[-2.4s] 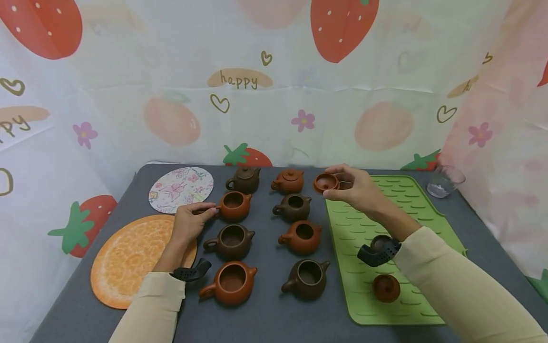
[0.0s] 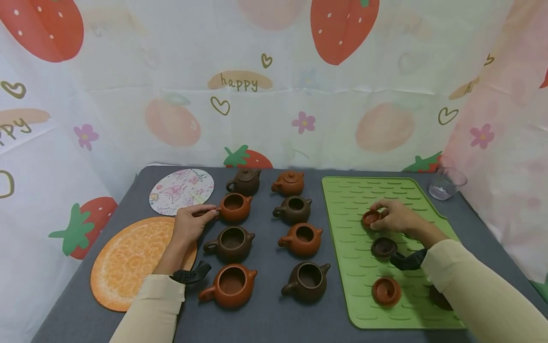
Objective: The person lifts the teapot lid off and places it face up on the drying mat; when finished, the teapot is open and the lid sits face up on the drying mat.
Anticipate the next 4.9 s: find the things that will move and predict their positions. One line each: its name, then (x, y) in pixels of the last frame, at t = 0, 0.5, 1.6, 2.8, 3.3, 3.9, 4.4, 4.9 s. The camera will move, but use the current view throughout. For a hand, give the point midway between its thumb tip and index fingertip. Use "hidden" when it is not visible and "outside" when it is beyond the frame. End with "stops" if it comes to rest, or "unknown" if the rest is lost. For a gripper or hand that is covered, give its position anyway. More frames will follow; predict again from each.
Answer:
left hand: (217, 205) (216, 202) (259, 169) (278, 178) (277, 182) stops
right hand: (360, 215) (362, 209) (332, 166) (290, 172) (284, 175) (288, 174) (289, 171) (287, 165)

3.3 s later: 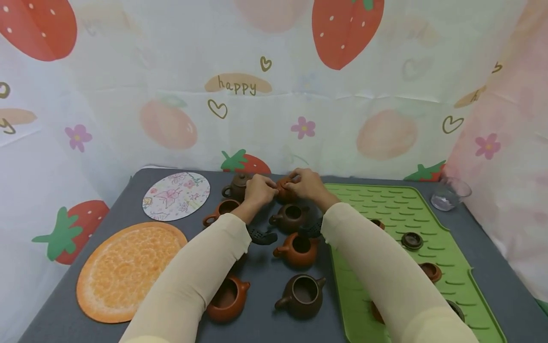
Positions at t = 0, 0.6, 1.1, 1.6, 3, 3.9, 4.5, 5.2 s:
small red clay teapot lid: (289, 182) (289, 182) (288, 179) (290, 179) (318, 174) (356, 178) (375, 187) (392, 199)
right hand: (283, 181) (286, 180) (287, 177) (285, 170) (311, 174) (345, 178) (363, 185) (377, 196)

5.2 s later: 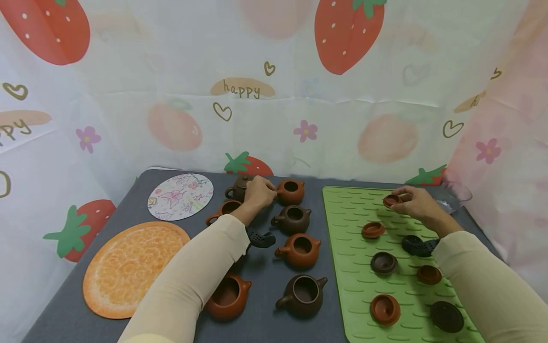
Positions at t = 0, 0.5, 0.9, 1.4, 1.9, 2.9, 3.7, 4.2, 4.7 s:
small red clay teapot lid: (392, 201) (399, 212) stops
left hand: (273, 190) (274, 190) (274, 190) (272, 180) (259, 168) (229, 189) stops
right hand: (378, 199) (385, 210) (386, 212) (391, 204) (385, 189) (355, 173) (308, 160) (281, 164) (263, 167)

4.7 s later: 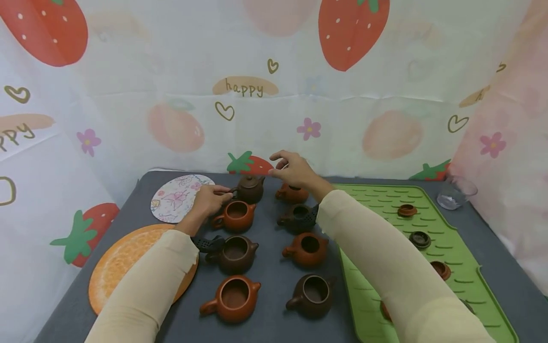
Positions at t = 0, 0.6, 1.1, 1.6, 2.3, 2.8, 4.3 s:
dark brown teapot lid: (249, 181) (249, 181) (249, 181) (247, 182) (249, 181) (249, 178) (259, 174)
right hand: (267, 166) (253, 175) (247, 178) (244, 178) (248, 177) (249, 174) (251, 173)

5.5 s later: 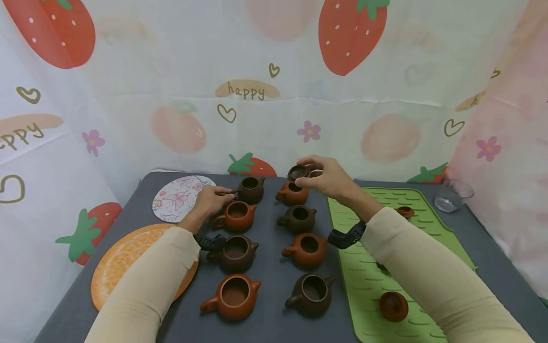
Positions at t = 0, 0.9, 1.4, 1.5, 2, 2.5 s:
dark brown teapot lid: (298, 173) (340, 184) (351, 193) (353, 195) (357, 205) (360, 212)
right hand: (292, 174) (331, 183) (342, 190) (344, 192) (346, 202) (348, 206)

